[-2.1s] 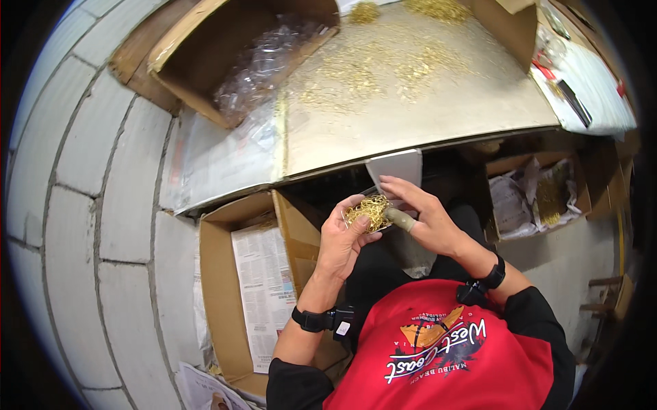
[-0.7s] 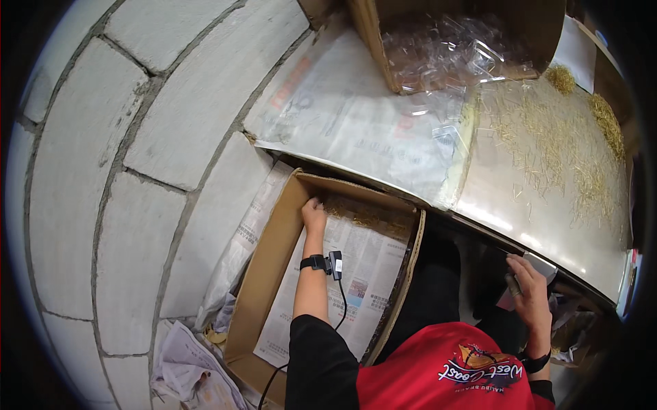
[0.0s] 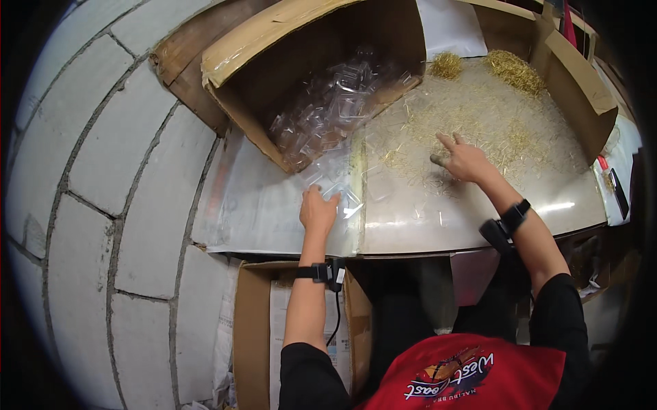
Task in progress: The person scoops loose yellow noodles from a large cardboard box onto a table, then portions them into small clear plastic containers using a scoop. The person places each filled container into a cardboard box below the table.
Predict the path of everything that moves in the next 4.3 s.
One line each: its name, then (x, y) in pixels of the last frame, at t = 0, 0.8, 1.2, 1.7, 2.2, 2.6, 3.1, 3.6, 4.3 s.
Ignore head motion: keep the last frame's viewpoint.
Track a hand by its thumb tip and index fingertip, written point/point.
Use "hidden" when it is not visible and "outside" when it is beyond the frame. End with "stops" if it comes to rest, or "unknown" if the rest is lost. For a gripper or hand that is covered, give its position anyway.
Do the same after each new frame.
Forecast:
small clear plastic container: (326, 189) (415, 295) (459, 309) (458, 310) (458, 316) (445, 328) (454, 319) (449, 319) (452, 324)
left hand: (332, 192)/(318, 193) (409, 299)/(405, 283) (446, 291)/(459, 293) (445, 295)/(457, 296) (440, 298)/(454, 300) (435, 315)/(444, 313) (435, 306)/(447, 303) (433, 305)/(444, 300) (444, 312)/(451, 305)
right hand: (436, 159)/(443, 138) (453, 187)/(460, 166) (452, 243)/(454, 220) (498, 298)/(493, 284) (477, 312)/(468, 300) (475, 322)/(467, 310) (452, 345)/(450, 325) (457, 336)/(458, 315) (462, 327)/(463, 322)

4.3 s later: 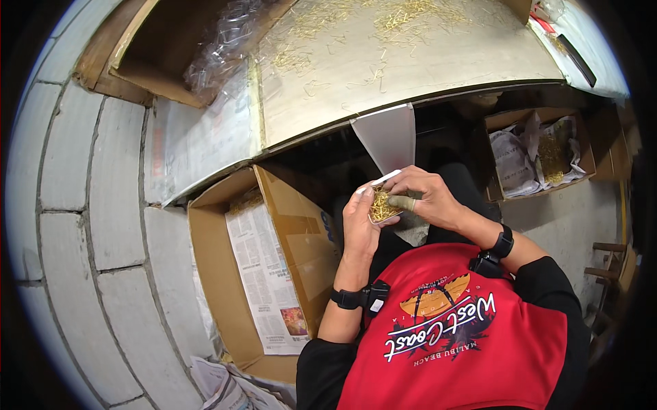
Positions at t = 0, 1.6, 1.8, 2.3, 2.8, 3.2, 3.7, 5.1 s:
small clear plastic container: (384, 202) (386, 196) (390, 196) (395, 194) (393, 194) (394, 197) (376, 179) hidden
left hand: (369, 189)/(379, 181) (363, 186)/(373, 180) (371, 186)/(378, 180) (374, 180)/(386, 178) (372, 184)/(386, 178) (375, 181)/(393, 179) (346, 164)/(369, 164) (242, 195)/(244, 193)
right hand: (395, 203)/(393, 196) (410, 182)/(406, 184) (408, 184)/(411, 189) (407, 187)/(417, 187) (409, 215)/(404, 204) (403, 212)/(403, 200) (412, 186)/(407, 175) (342, 69)/(338, 56)

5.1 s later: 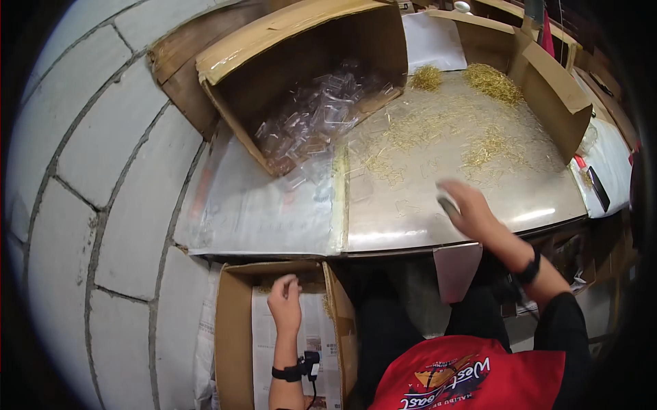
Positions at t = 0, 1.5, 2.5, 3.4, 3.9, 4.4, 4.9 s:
small clear plastic container: hidden (440, 314) (440, 325) (431, 326) (438, 323) stops
left hand: (296, 282)/(297, 280) (431, 291)/(442, 292) (427, 304)/(439, 306) (416, 307)/(428, 306) (418, 309)/(436, 304) (432, 315)/(438, 307) (427, 310)/(438, 306)
right hand: (441, 200)/(440, 187) (429, 250)/(430, 231) (453, 324)/(443, 315) (440, 338)/(437, 313) (457, 324)/(459, 302) (455, 326)/(453, 321) (459, 313)/(458, 318)

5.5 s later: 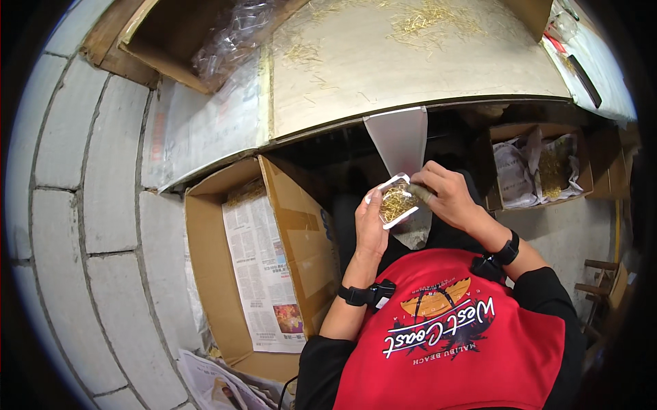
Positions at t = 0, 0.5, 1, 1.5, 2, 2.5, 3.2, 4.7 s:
small clear plastic container: (396, 201) (395, 204) (400, 209) (394, 205) (381, 209) (383, 210) (406, 195) (399, 210)
left hand: (375, 190)/(389, 184) (377, 193)/(390, 190) (393, 196)/(398, 191) (389, 197)/(392, 190) (382, 207)/(378, 195) (363, 198)/(380, 196) (384, 171)/(399, 173) (376, 190)/(397, 189)
right hand: (414, 195)/(414, 183) (412, 225)/(403, 219) (411, 218)/(403, 207) (417, 220)/(411, 213) (398, 195)/(394, 189) (317, 102)/(306, 82) (375, 141)/(363, 123) (413, 209)/(406, 186)

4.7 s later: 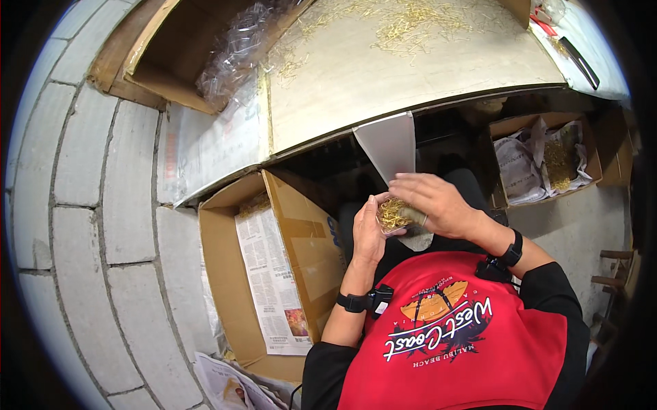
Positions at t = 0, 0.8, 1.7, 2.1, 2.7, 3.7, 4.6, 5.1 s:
small clear plastic container: (393, 214) (375, 200) (249, 227) (275, 217) stops
small clear plastic container: hidden hidden hidden hidden hidden (287, 80) (279, 96) (398, 211)
left hand: (370, 197)/(393, 194) (352, 193)/(362, 187) (245, 233)/(248, 229) (285, 231)/(286, 230) (262, 95)/(263, 96) (296, 78)/(294, 85) (284, 96)/(269, 83) (379, 193)/(394, 194)
right hand: (405, 213)/(395, 191) (410, 179)/(403, 163) (427, 164)/(416, 156) (371, 169)/(349, 158) (342, 22)/(352, 8) (347, 87)/(344, 65) (364, 79)/(359, 65) (355, 99)/(346, 82)

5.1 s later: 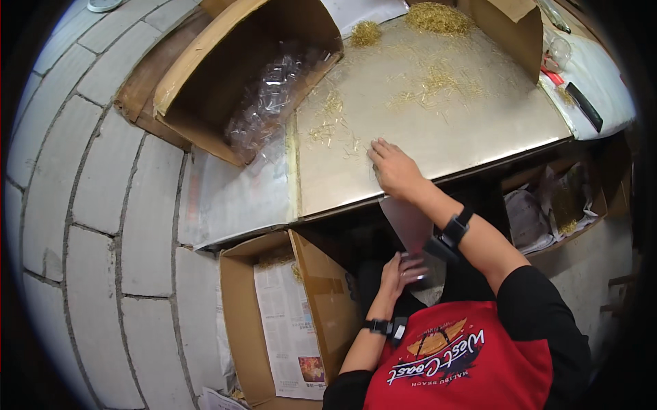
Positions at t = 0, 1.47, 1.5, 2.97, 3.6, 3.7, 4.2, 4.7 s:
small clear plastic container: (414, 270) (424, 267) (422, 267) (411, 275) (405, 261) (402, 264) (404, 263) (286, 241)
left hand: (398, 253)/(411, 254) (406, 254)/(420, 255) (406, 254)/(420, 256) (397, 261)/(410, 261) (386, 258)/(397, 249) (383, 258)/(397, 248) (388, 263)/(397, 251) (250, 251)/(268, 237)
right hand: (380, 167)/(372, 149) (423, 275)/(413, 266) (423, 277)/(413, 270) (434, 269)/(422, 252) (421, 276)/(414, 248) (413, 284)/(405, 252) (419, 267)/(413, 241) (427, 245)/(416, 231)

